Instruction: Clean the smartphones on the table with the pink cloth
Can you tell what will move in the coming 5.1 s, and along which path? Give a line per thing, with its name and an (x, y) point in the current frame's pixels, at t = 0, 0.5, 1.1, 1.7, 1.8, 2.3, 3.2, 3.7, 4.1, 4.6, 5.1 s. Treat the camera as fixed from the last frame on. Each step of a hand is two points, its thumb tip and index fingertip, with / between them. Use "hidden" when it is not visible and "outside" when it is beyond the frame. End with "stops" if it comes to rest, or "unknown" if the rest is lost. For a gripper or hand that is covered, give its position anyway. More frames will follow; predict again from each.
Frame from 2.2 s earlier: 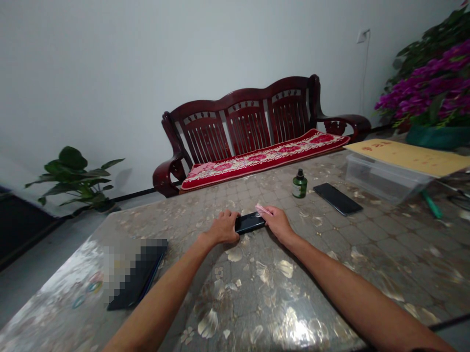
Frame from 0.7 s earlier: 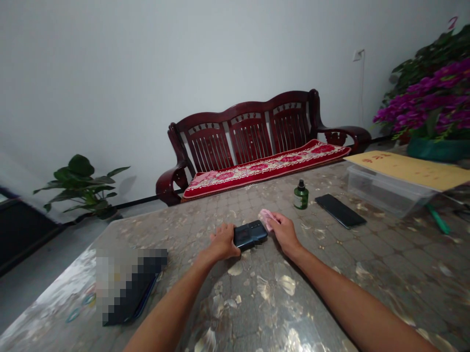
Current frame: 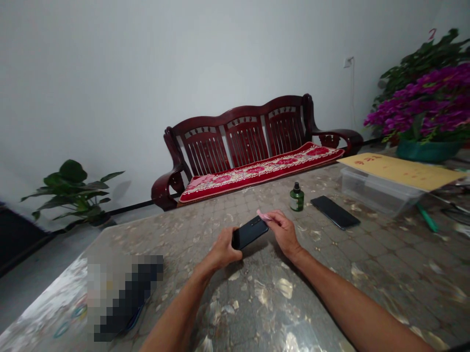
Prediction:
dark blue smartphone: (250, 233) (243, 230) (238, 230) (235, 227) (235, 227) (236, 228) (237, 231) (248, 246) (251, 249) (247, 245) (244, 243)
small pink cloth: (263, 216) (267, 210) (253, 221) (240, 234) (238, 235) (239, 236) (255, 221) (268, 209) (259, 218) (260, 218) (258, 223)
left hand: (237, 255)/(239, 232) (242, 253)/(248, 235) (230, 226)/(247, 229) (222, 220)/(240, 216) (223, 221)/(241, 217) (222, 223)/(242, 217) (225, 225)/(244, 226) (237, 231)/(264, 253) (243, 233)/(264, 254) (231, 234)/(251, 248) (221, 234)/(225, 230)
right hand: (265, 218)/(261, 218) (270, 214)/(264, 211) (263, 226)/(253, 220) (249, 241)/(234, 235) (248, 243)/(232, 237) (250, 243)/(236, 238) (263, 227)/(252, 223) (267, 213)/(266, 209) (259, 220)/(257, 216) (259, 221)/(258, 217) (258, 226)/(256, 222)

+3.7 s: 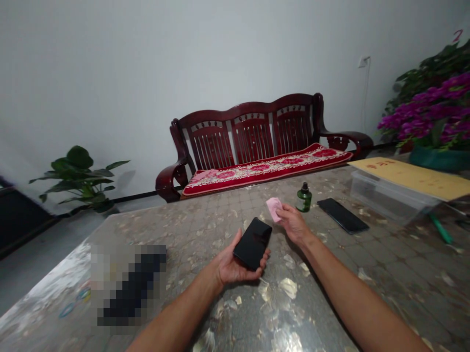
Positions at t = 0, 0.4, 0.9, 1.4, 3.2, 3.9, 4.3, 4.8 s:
small pink cloth: (275, 208) (265, 216) (266, 217) (264, 221) (260, 231) (267, 224) (260, 226) (257, 227)
left hand: (242, 227)/(269, 252) (248, 230)/(269, 253) (236, 230)/(256, 245) (225, 230)/(230, 225) unknown
right hand: (274, 211)/(273, 208) (265, 218)/(263, 214) (266, 219)/(264, 216) (264, 224)/(262, 220) (260, 232)/(256, 230) (267, 224)/(265, 223) (262, 226)/(259, 230) (260, 229)/(258, 231)

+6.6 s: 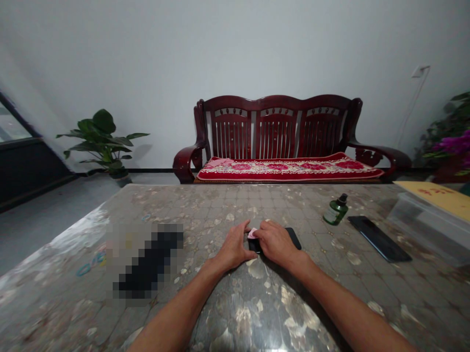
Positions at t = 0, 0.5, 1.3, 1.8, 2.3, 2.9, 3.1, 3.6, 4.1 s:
small pink cloth: (253, 234) (264, 239) (286, 239) (295, 240) (284, 246) (284, 246) (278, 247) (283, 233) (271, 231)
right hand: (260, 238)/(254, 241) (271, 244)/(265, 246) (294, 242)/(287, 244) (303, 244)/(295, 245) (292, 252)/(287, 254) (291, 252)/(286, 254) (284, 253)/(281, 257) (289, 236)/(282, 237) (278, 236)/(271, 236)

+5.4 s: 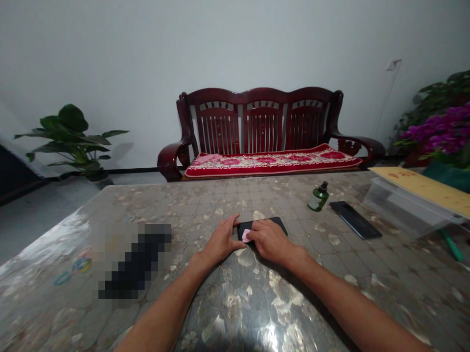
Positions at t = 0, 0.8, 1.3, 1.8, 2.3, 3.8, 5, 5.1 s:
small pink cloth: (248, 236) (280, 216) (275, 216) (258, 221) (283, 202) (278, 196) (255, 212) (259, 207)
left hand: (244, 245)/(240, 215) (244, 236)/(243, 218) (243, 230)/(243, 218) (244, 229)/(243, 220) (243, 229)/(242, 220) (265, 245)/(256, 212) (237, 225)/(260, 229) (237, 225)/(261, 230)
right hand: (255, 238)/(251, 240) (288, 219)/(279, 219) (283, 224)/(273, 220) (265, 227)/(257, 225) (282, 203)/(282, 201) (278, 199)/(279, 195) (265, 216)/(257, 216) (268, 213)/(259, 212)

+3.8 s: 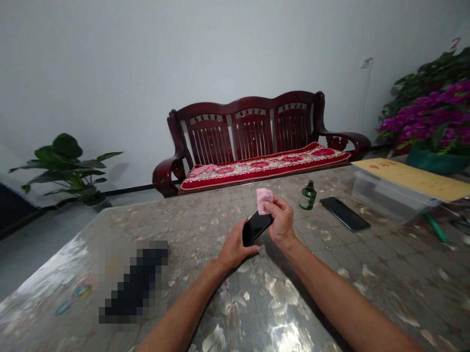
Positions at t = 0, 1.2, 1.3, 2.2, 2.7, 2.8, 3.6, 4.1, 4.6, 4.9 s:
dark blue smartphone: (257, 228) (246, 232) (246, 232) (247, 233) (247, 234) (246, 234) (244, 229) stops
small pink cloth: (264, 200) (246, 218) (249, 213) (244, 219) (240, 209) (240, 217) (243, 221) (244, 236) (239, 228) (245, 244)
left hand: (260, 249)/(249, 218) (229, 233)/(253, 234) (229, 233)/(254, 235) (232, 232)/(254, 235) (232, 232)/(257, 234) (231, 231)/(254, 233) (233, 229)/(250, 228) (234, 222)/(251, 225) (232, 224)/(249, 228) (233, 223)/(249, 229)
right hand: (265, 203)/(266, 200) (255, 221)/(247, 222) (257, 217)/(249, 218) (253, 223)/(244, 225) (250, 213)/(242, 214) (248, 219)/(240, 221) (249, 225)/(244, 225) (253, 235)/(247, 239) (245, 230)/(240, 233) (250, 241)/(249, 247)

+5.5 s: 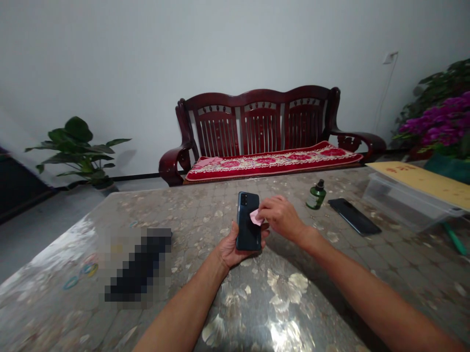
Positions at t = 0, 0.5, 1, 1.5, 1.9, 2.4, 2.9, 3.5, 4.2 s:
dark blue smartphone: (249, 222) (251, 224) (264, 230) (258, 236) (258, 238) (257, 238) (251, 236) (254, 233) (256, 236)
small pink cloth: (256, 217) (265, 203) (272, 198) (269, 210) (270, 212) (271, 212) (266, 208) (266, 205) (271, 213)
left hand: (238, 219)/(257, 220) (249, 231)/(260, 226) unknown
right hand: (259, 219)/(258, 224) (270, 208)/(266, 210) (274, 200)/(273, 195) (271, 211)/(268, 207) (271, 211)/(270, 208) (272, 212)/(269, 209) (267, 207)/(265, 205) (267, 203)/(266, 202) (271, 215)/(267, 215)

